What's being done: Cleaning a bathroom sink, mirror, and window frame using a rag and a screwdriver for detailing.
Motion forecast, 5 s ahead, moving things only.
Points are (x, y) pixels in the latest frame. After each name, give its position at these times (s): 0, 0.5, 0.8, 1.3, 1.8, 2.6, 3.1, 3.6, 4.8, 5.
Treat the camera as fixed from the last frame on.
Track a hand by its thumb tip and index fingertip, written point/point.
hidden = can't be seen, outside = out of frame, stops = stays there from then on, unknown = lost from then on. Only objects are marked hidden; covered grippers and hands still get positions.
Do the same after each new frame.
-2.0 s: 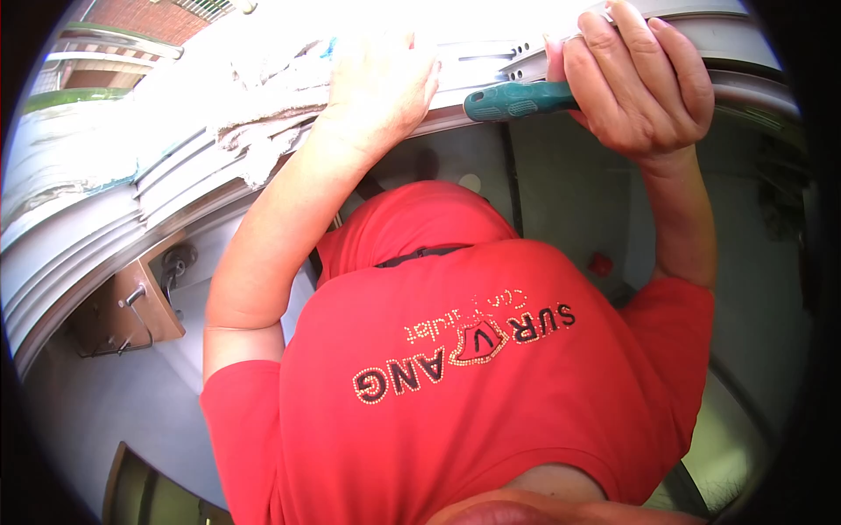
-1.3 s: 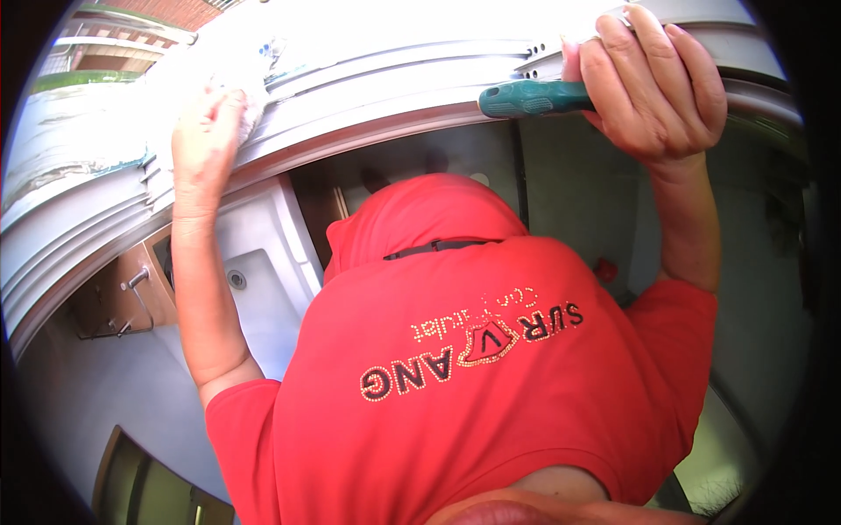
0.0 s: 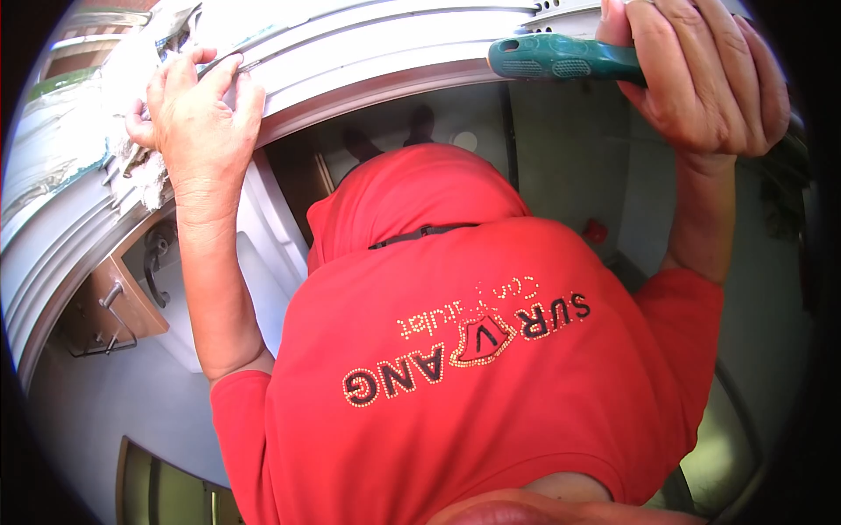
grey-white rag: (147, 98) (138, 86) (161, 94) (158, 47) (140, 114) (140, 114) (140, 114) (140, 114) (241, 13) hidden
green-handled screwdriver: (572, 59) (571, 57) (572, 62) (573, 66) (571, 63) (570, 68) (569, 67) (571, 64) (543, 69) (541, 64)
left hand: (240, 82)/(233, 58) (227, 83)/(229, 62) (165, 35)/(164, 18) (191, 36)/(167, 22) (257, 69)/(224, 68) (265, 66)/(267, 42) (216, 4)/(201, 14) (332, 49)/(322, 23) (201, 27)/(213, 2) unknown
right hand: outside/(653, 7) outside/(654, 6) outside/(654, 3) (632, 1)/(653, 19) outside/(639, 6) (623, 3)/(639, 7) outside/(647, 17) outside/(643, 20) (599, 22)/(601, 6) (597, 17)/(603, 4)

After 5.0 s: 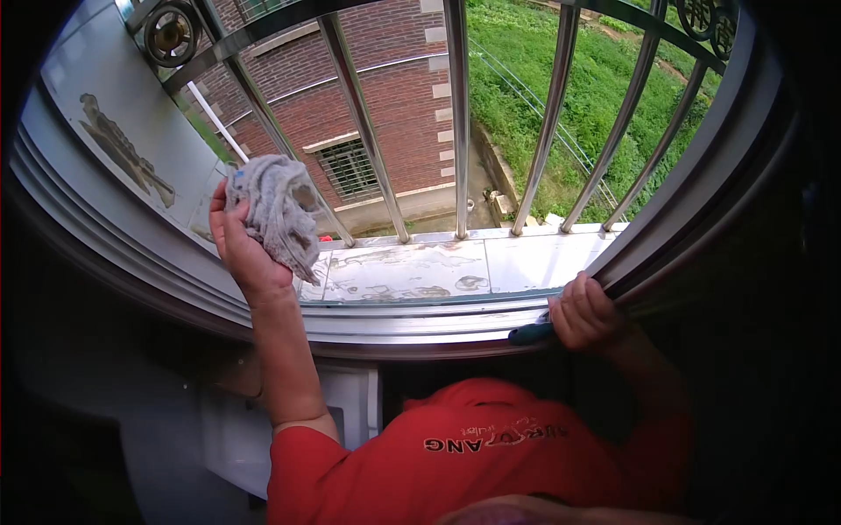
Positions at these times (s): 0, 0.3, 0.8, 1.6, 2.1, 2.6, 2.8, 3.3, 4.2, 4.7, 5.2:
grey-white rag: (279, 210) (273, 120) (355, 233) (377, 96) (406, 234) (478, 74) (489, 162) (538, 138) (536, 197) (546, 208) (554, 217)
green-handled screwdriver: (535, 333) (532, 337) (534, 332) (531, 334) (532, 329) (529, 335) (527, 335) (530, 336) (528, 332) (529, 336) (477, 356)
left hand: (237, 202)/(228, 179) (249, 72)/(217, 67) (347, 224)/(324, 217) (378, 112)/(343, 97) (394, 217)/(380, 221) (480, 65)/(446, 52) (467, 184)/(444, 169) (516, 86)/(519, 104) (548, 179)/(534, 169) (639, 127)/(618, 92) (555, 178)/(552, 165)
right hand: (561, 302)/(566, 293) (559, 304)/(561, 298) (560, 302)/(564, 293) (557, 303)/(561, 296) (559, 294)/(565, 291) (558, 303)/(562, 299) (555, 304)/(560, 298) (560, 308)/(566, 301) (561, 306)/(564, 301) (555, 306)/(561, 302) (504, 342)/(509, 338)

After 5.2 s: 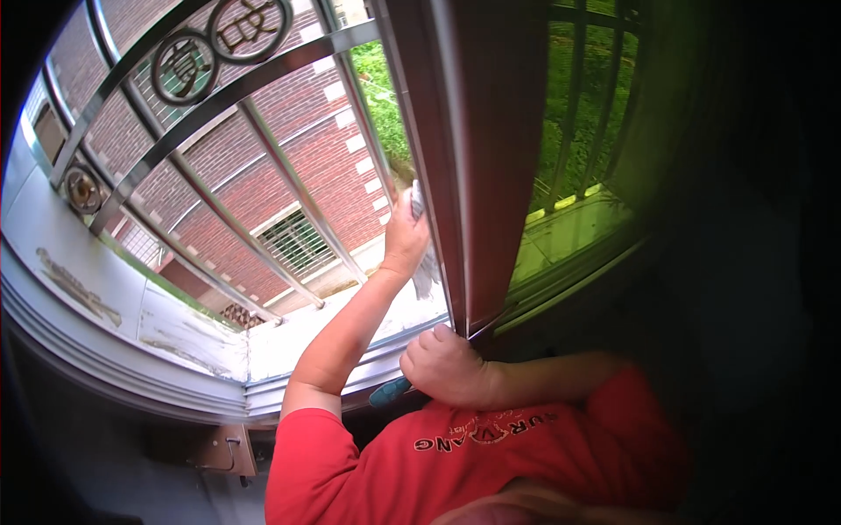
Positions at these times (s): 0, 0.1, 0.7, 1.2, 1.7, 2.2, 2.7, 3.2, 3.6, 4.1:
grey-white rag: (423, 243) (393, 180) (200, 139) (116, 164) (142, 110) (90, 114) outside (144, 73) (204, 65) (111, 121)
green-handled screwdriver: (393, 391) (374, 390) (306, 348) (324, 244) (335, 223) (316, 226) (315, 231) (312, 231) (319, 229) (320, 230)
left hand: (423, 204)/(420, 192) (384, 166)/(367, 145) (184, 140)/(176, 115) (98, 132)/(78, 130) (116, 95)/(108, 72) (116, 75)/(102, 82) outside (167, 28)/(159, 4) (186, 13)/(176, 2) (92, 120)/(81, 110)
right hand: (415, 372)/(419, 367) (405, 371)/(407, 366) (330, 352)/(325, 335) (323, 254)/(327, 223) (329, 229)/(333, 209) (315, 234)/(322, 219) (317, 240)/(323, 220) stops

